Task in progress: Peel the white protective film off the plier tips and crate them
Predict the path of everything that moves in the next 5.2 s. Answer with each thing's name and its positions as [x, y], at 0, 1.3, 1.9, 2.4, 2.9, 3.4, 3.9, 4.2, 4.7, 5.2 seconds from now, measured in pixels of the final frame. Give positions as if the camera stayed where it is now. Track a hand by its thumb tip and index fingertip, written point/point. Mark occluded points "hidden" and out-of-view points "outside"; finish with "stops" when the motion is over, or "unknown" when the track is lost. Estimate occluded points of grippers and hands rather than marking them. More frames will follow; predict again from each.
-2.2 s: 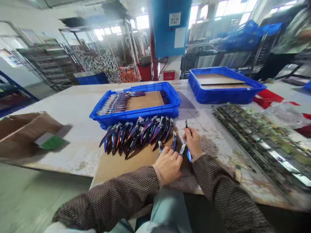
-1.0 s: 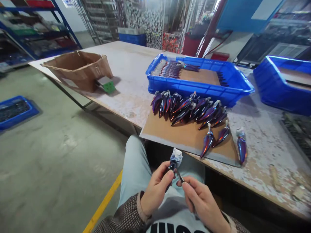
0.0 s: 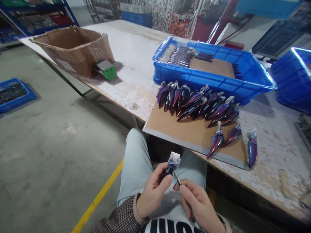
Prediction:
slim metal craft knife: [178, 182] [188, 184] [225, 167] [224, 170] [236, 176] [223, 174] [192, 174] [190, 178] [199, 184] [190, 183]
purple lure with white film tip: [172, 166] [175, 182] [161, 170] [186, 92] hidden hidden hidden hidden hidden hidden
purple lure with white film tip: [216, 142] [216, 142] [216, 142] [216, 142] [218, 135] [207, 135] [188, 159] [185, 162] [181, 162] [184, 166]
left hand: [171, 177]/[174, 166] [173, 195]/[176, 178] [154, 180]/[162, 174] [186, 94]/[187, 85] [231, 140]/[219, 128] [206, 142]/[204, 140] [188, 164]/[190, 168] [185, 168]/[188, 170] [181, 169]/[182, 164] [183, 173]/[185, 168]
right hand: [180, 184]/[173, 193] [187, 187]/[179, 192] [228, 174]/[217, 176] [227, 172]/[214, 171] [240, 174]/[225, 172] [226, 172]/[213, 173] [195, 177]/[186, 184] [193, 180]/[184, 188] [202, 186]/[190, 191] [194, 185]/[184, 194]

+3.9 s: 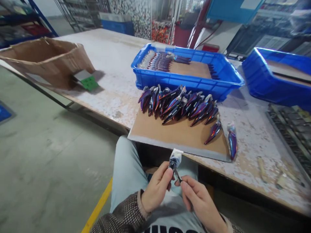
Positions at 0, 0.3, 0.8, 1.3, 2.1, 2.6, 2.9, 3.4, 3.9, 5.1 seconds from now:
slim metal craft knife: [178, 177] [177, 181] [185, 186] [177, 187] [185, 182] [196, 188] [232, 166] [234, 172] [232, 166] [184, 178]
purple lure with white film tip: [173, 163] [170, 167] [167, 167] [170, 171] [171, 183] [170, 188] [156, 133] [160, 92] hidden hidden
purple lure with white film tip: [214, 131] [214, 131] [214, 131] [214, 131] [214, 131] [214, 131] [214, 131] [214, 131] [216, 122] [179, 163]
left hand: [173, 168]/[177, 171] [170, 173]/[174, 173] [166, 174]/[169, 168] [168, 179]/[171, 172] [169, 194]/[170, 179] [167, 200]/[171, 192] [156, 140]/[157, 134] [163, 91]/[162, 85] [225, 133]/[216, 124] [179, 171]/[183, 166]
right hand: [180, 181]/[175, 188] [179, 184]/[173, 193] [187, 188]/[178, 195] [180, 189]/[173, 199] [186, 186]/[180, 193] [195, 191]/[191, 196] [235, 170]/[225, 173] [236, 165]/[226, 166] [232, 158]/[221, 157] [187, 182]/[179, 187]

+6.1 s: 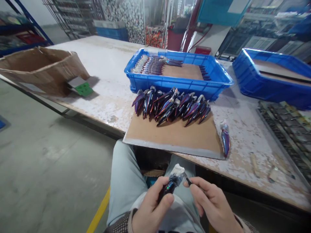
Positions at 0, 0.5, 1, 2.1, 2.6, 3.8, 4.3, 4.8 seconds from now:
slim metal craft knife: [188, 181] [235, 170] [246, 155] [199, 179] [177, 185] [178, 193] [184, 188] [185, 187]
purple lure with white film tip: [173, 183] [162, 146] [182, 96] [167, 111] stops
blue-purple lure with white film tip: [225, 139] [225, 139] [225, 139] [173, 151] [172, 164] [170, 181] [169, 184] [170, 185]
left hand: [169, 195]/[169, 178] [161, 159]/[161, 143] [186, 92]/[185, 88] [175, 158]/[177, 162] [169, 172]/[174, 175] [167, 195]/[172, 184] [166, 200]/[170, 190] [167, 200]/[168, 200]
right hand: [188, 185]/[181, 189] [234, 164]/[225, 162] [234, 152]/[233, 151] [197, 176]/[189, 175] [178, 184]/[174, 196] [180, 197]/[176, 212] [185, 188]/[182, 202] [186, 186]/[188, 202]

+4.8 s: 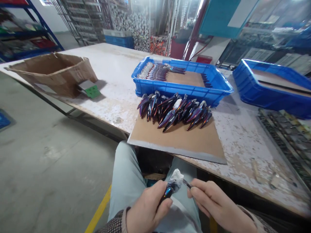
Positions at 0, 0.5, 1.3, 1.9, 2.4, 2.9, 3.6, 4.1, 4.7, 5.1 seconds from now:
slim metal craft knife: [189, 186] [225, 161] [216, 148] [211, 142] [215, 148] stops
blue-purple lure with white film tip: [172, 187] [153, 163] [167, 103] hidden hidden hidden hidden hidden hidden hidden
bunch of purple film-tipped lures: [175, 70] [175, 70] [175, 70] [175, 70] [175, 70] [175, 70] [168, 70] [170, 71] [172, 70] [181, 69]
left hand: [170, 200]/[171, 200] [152, 169]/[154, 165] [177, 95]/[176, 93] [157, 84]/[158, 83] [130, 88]/[131, 89] [131, 93]/[132, 91] [135, 95]/[136, 92] [135, 95]/[137, 92] [136, 96]/[138, 94] [132, 93]/[134, 93]
right hand: [190, 186]/[191, 202] [230, 159]/[223, 169] unknown

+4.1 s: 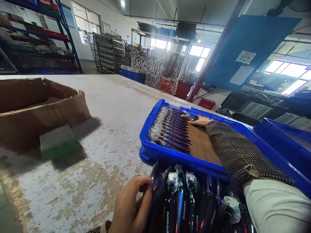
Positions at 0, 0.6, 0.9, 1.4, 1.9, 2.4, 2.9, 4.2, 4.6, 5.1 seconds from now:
bunch of purple film-tipped lures: [190, 118] [194, 119] [214, 127] hidden hidden hidden hidden hidden hidden hidden
left hand: [147, 188]/[154, 186] [148, 186]/[154, 184] [142, 177]/[146, 175] unknown
right hand: [193, 120]/[196, 117] [195, 123]/[197, 121] [214, 133]/[215, 134] unknown

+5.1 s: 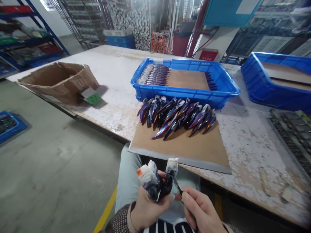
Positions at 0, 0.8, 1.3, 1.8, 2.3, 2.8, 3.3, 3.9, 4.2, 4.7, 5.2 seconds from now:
slim metal craft knife: [179, 189] [194, 187] [200, 166] [211, 129] [202, 118] [182, 165] [180, 170] [183, 176] [181, 176] [177, 179] [176, 179]
bunch of purple film-tipped lures: [151, 183] [156, 197] [158, 155] [174, 128] [174, 138] [168, 151] [167, 156] [168, 166] [165, 168] [159, 163] [160, 166]
dark purple lure with white film tip: [170, 176] [173, 188] [173, 155] [200, 127] [194, 122] [183, 131] stops
left hand: [169, 197]/[166, 177] [161, 215]/[167, 195] [173, 170]/[168, 156] [188, 133]/[184, 133] [184, 145]/[178, 141] [175, 157]/[173, 154] [174, 166]/[171, 158] [177, 178]/[174, 170] [175, 181]/[172, 171] [170, 172]/[165, 166] [171, 177]/[168, 171]
right hand: [182, 191]/[176, 204] [192, 188]/[192, 198] [207, 167]/[199, 171] [199, 130]/[203, 133] [196, 118]/[197, 120] [185, 167]/[179, 175] [181, 172]/[176, 182] [184, 179]/[179, 190] [182, 179]/[176, 188] [179, 183]/[175, 194] [178, 181]/[173, 192]

